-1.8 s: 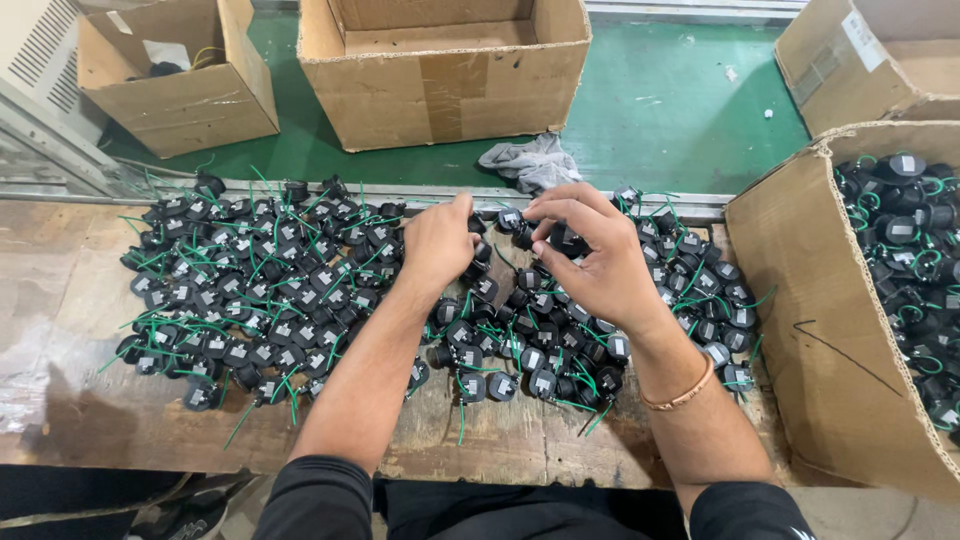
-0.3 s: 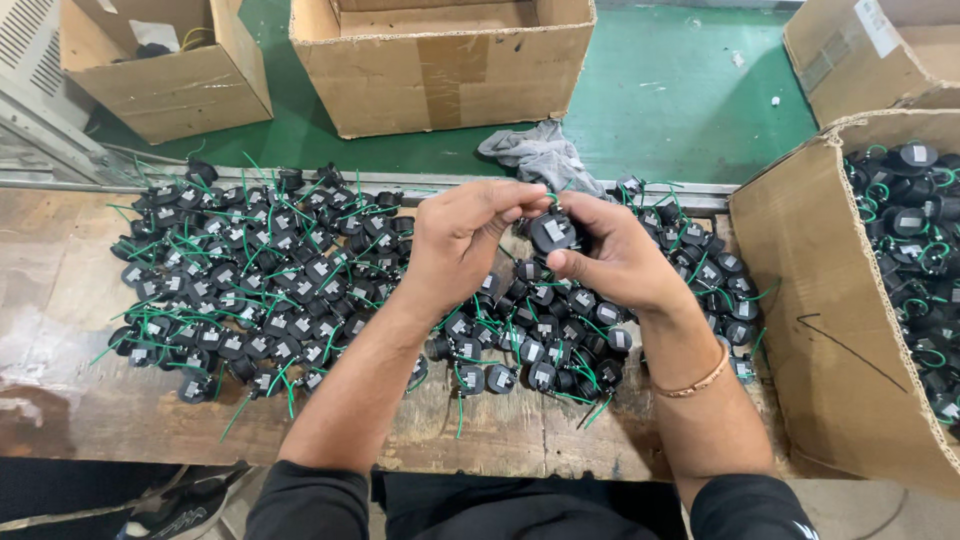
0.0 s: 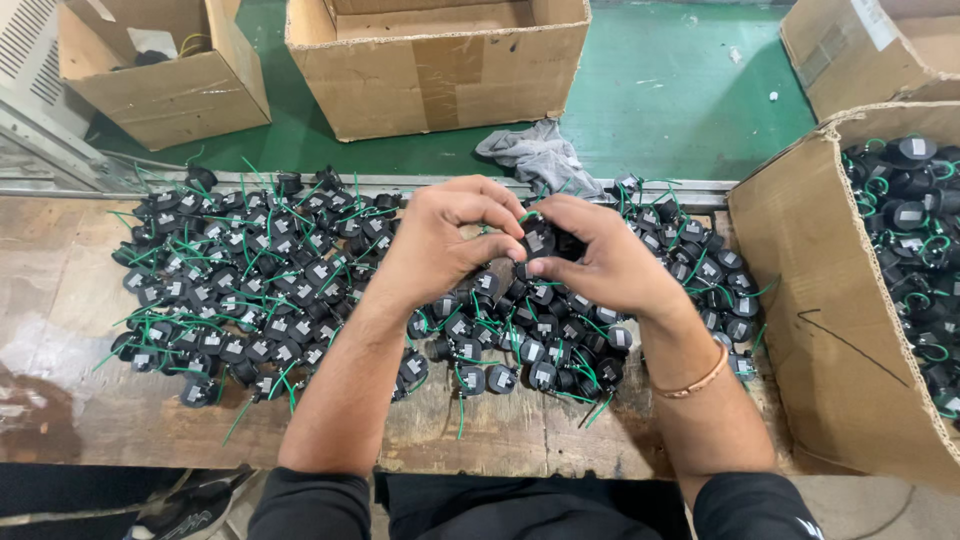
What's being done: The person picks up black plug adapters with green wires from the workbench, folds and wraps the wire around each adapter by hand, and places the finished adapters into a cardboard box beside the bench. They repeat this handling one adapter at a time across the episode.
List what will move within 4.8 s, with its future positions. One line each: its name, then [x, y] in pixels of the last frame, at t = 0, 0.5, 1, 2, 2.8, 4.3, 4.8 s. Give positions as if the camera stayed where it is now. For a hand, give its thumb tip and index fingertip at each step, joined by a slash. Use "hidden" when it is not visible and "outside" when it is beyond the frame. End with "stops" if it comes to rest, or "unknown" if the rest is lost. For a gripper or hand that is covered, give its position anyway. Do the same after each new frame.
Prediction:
black adapter with green wire: [538, 240] [553, 234] [587, 212] [527, 263] [545, 265] [551, 258] [566, 271]
black adapter with green wire: hidden hidden [449, 263] [497, 260] [507, 263] [512, 249] [525, 272]
left hand: [516, 252]/[508, 228] [446, 300]/[453, 261] [439, 278]/[439, 256] [511, 221]/[527, 207] [509, 207]/[502, 197] [497, 229]/[507, 213] [499, 251]/[499, 224]
right hand: [527, 275]/[527, 229] [529, 265]/[543, 204] [563, 219]/[555, 198] [497, 294]/[486, 257] [502, 295]/[489, 254] [505, 278]/[499, 248] [533, 305]/[509, 258]

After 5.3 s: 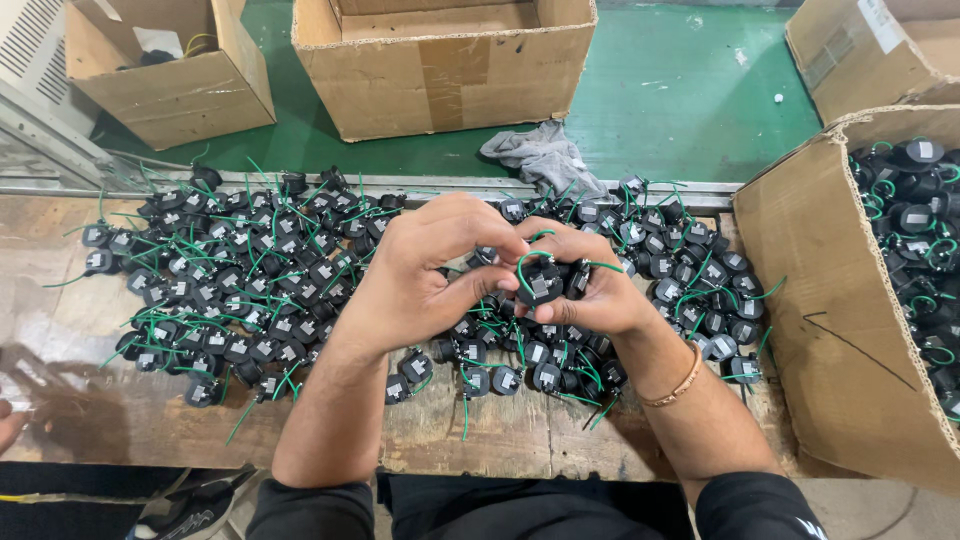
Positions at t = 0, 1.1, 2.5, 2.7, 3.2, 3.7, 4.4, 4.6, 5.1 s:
black adapter with green wire: [578, 279] [574, 284] [573, 302] [571, 300] hidden hidden hidden hidden hidden
black adapter with green wire: [538, 280] [532, 287] [527, 304] [526, 304] [541, 303] [558, 268] [927, 170] hidden hidden
left hand: [517, 281]/[517, 247] [517, 267]/[524, 250] [518, 285]/[517, 267] [517, 288]/[514, 263] [524, 293]/[559, 267] [556, 289]/[543, 281] [511, 257]/[510, 213] [478, 285]/[479, 259] [447, 239]/[454, 229]
right hand: [540, 320]/[519, 273] [533, 325]/[528, 263] [526, 341]/[523, 285] [524, 344]/[519, 287] [508, 330]/[497, 289] [529, 283]/[525, 239] [941, 136]/[940, 120] [930, 168]/[948, 168] [942, 185]/outside

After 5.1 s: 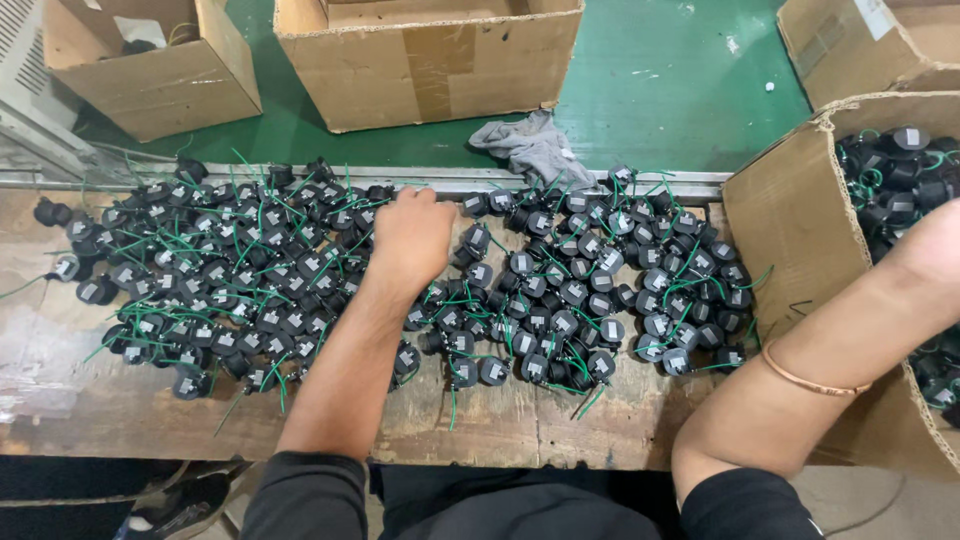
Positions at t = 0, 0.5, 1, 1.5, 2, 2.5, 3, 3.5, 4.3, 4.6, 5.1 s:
black adapter with green wire: hidden hidden [504, 264] [503, 292] [515, 264] [558, 232] [559, 239] hidden hidden hidden hidden
black adapter with green wire: hidden hidden hidden hidden hidden hidden hidden [508, 261] [540, 246] [547, 239] [532, 286]
left hand: [437, 231]/[445, 220] [399, 218]/[415, 215] [491, 227]/[496, 205] [502, 237]/[511, 208] [531, 254]/[514, 208] [388, 223]/[381, 195] [392, 200]/[389, 188] [499, 220]/[517, 201] [473, 237]/[459, 202] [409, 227]/[398, 217] [506, 236]/[509, 222]
right hand: [931, 174]/[958, 169] [866, 189]/[907, 135] [493, 300]/[473, 226] [490, 331]/[472, 285] [491, 285]/[491, 249] [528, 246]/[527, 191] [528, 253]/[519, 209] [490, 296]/[480, 259] [509, 262]/[524, 231] [517, 257]/[517, 202] [494, 321]/[478, 265]

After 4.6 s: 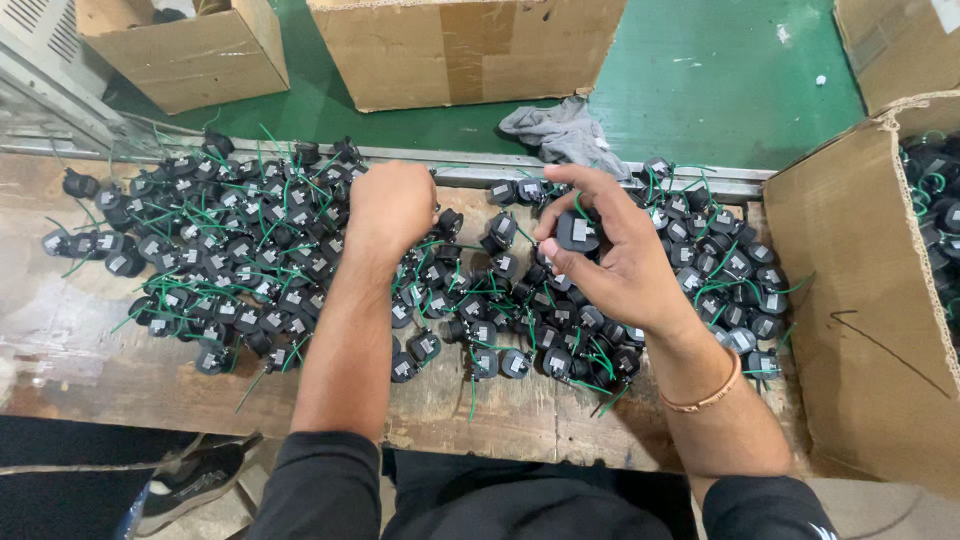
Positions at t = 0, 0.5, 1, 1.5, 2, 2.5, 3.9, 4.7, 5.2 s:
black adapter with green wire: [578, 231] [558, 279] hidden hidden hidden hidden hidden hidden hidden
black adapter with green wire: hidden [522, 268] [576, 241] [579, 242] [553, 244] [565, 228] [628, 221] [572, 268] [596, 248]
black adapter with green wire: hidden hidden hidden hidden hidden hidden hidden [535, 242] [556, 223]
left hand: [432, 212]/[421, 201] [537, 227]/[542, 212] [519, 220]/[569, 202] [528, 243]/[567, 228] [558, 223]/[530, 212] [530, 226]/[540, 195] [485, 168]/[487, 155] [551, 208]/[535, 198] [528, 227]/[538, 194]
right hand: [546, 249]/[548, 192] [517, 312]/[504, 255] [546, 273]/[541, 228] [551, 263]/[548, 229] [527, 261]/[537, 220] [529, 253]/[544, 222] [560, 226]/[595, 206] [529, 266]/[542, 223] [538, 248]/[566, 202]

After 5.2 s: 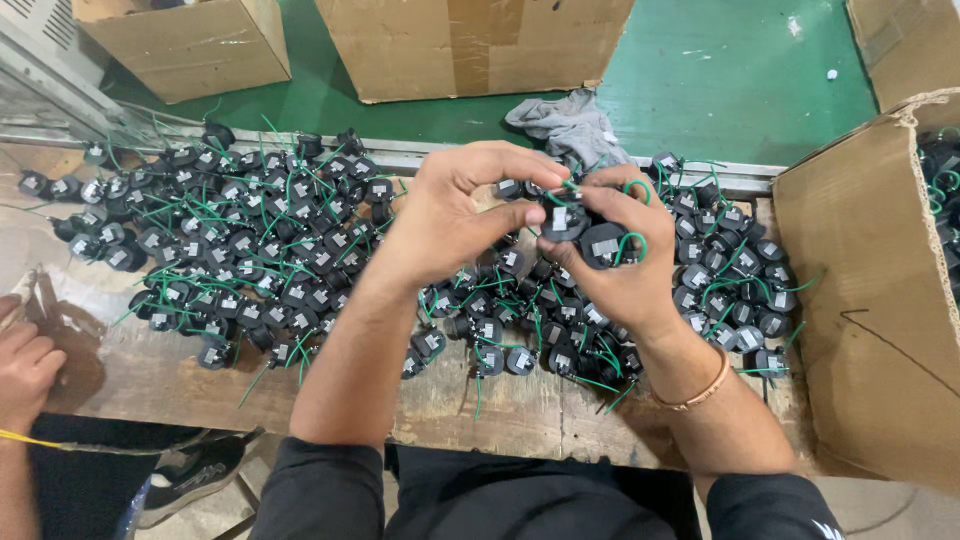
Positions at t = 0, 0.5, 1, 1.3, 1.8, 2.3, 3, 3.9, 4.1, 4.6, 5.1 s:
black adapter with green wire: [605, 245] [678, 215] [600, 229] [639, 221] [633, 242] [679, 225] hidden hidden hidden hidden hidden
black adapter with green wire: [564, 219] [646, 179] [570, 203] [607, 196] [602, 212] [654, 190] [623, 175] [634, 183] [613, 207] hidden hidden
black adapter with green wire: hidden hidden [533, 240] [565, 220] [547, 240] [593, 212] [567, 163] [587, 167] [566, 193] hidden hidden
black adapter with green wire: hidden hidden hidden hidden hidden hidden [594, 208] [584, 208] [550, 239] [941, 153] hidden
left hand: [536, 222]/[546, 189] [411, 188]/[407, 180] [551, 186]/[549, 172] [546, 192]/[558, 163] [541, 206]/[520, 176] [446, 234]/[435, 207] [597, 230]/[599, 199] [564, 218]/[568, 189] [568, 215]/[528, 201] [533, 246]/[537, 205] [481, 286]/[510, 279]
right hand: [545, 244]/[574, 198] [617, 207]/[642, 152] [566, 230]/[551, 185] [595, 226]/[583, 181] [573, 245]/[589, 184] [623, 228]/[634, 166] [613, 203]/[608, 154] [612, 217]/[618, 163] [578, 236]/[600, 182] outside outside

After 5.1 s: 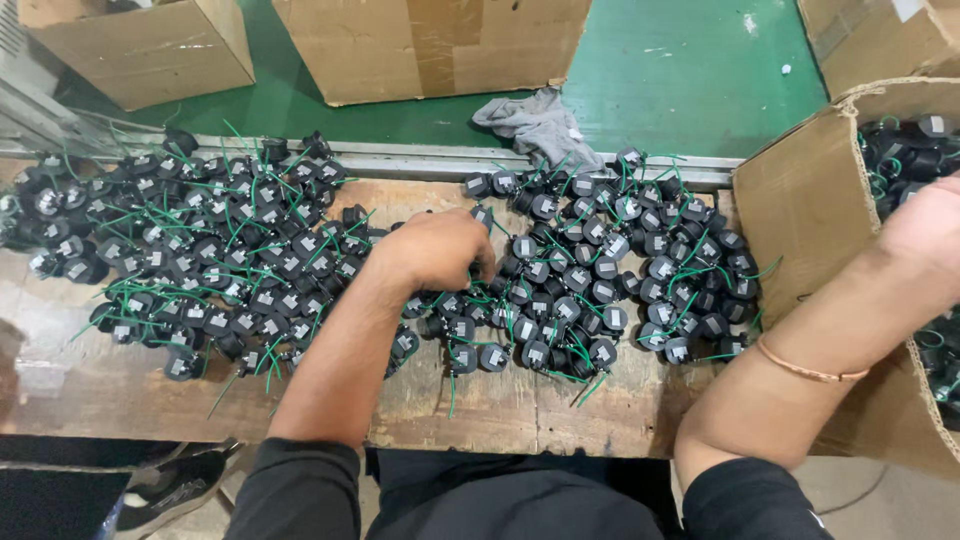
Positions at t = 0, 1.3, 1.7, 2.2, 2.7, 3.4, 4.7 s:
black adapter with green wire: hidden [535, 250] [568, 221] hidden hidden hidden hidden
black adapter with green wire: hidden hidden hidden [517, 254] [534, 256] [579, 222] hidden
left hand: [456, 286]/[485, 278] [496, 238]/[484, 212] [428, 264]/[447, 248] [512, 227]/[520, 215] [543, 246]/[514, 221] [453, 271]/[476, 266] [527, 227]/[496, 210]
right hand: outside [511, 269]/[512, 236] [540, 241]/[535, 188] [500, 283]/[486, 230] [512, 275]/[510, 246] [552, 230]/[531, 217] [508, 265]/[514, 227]

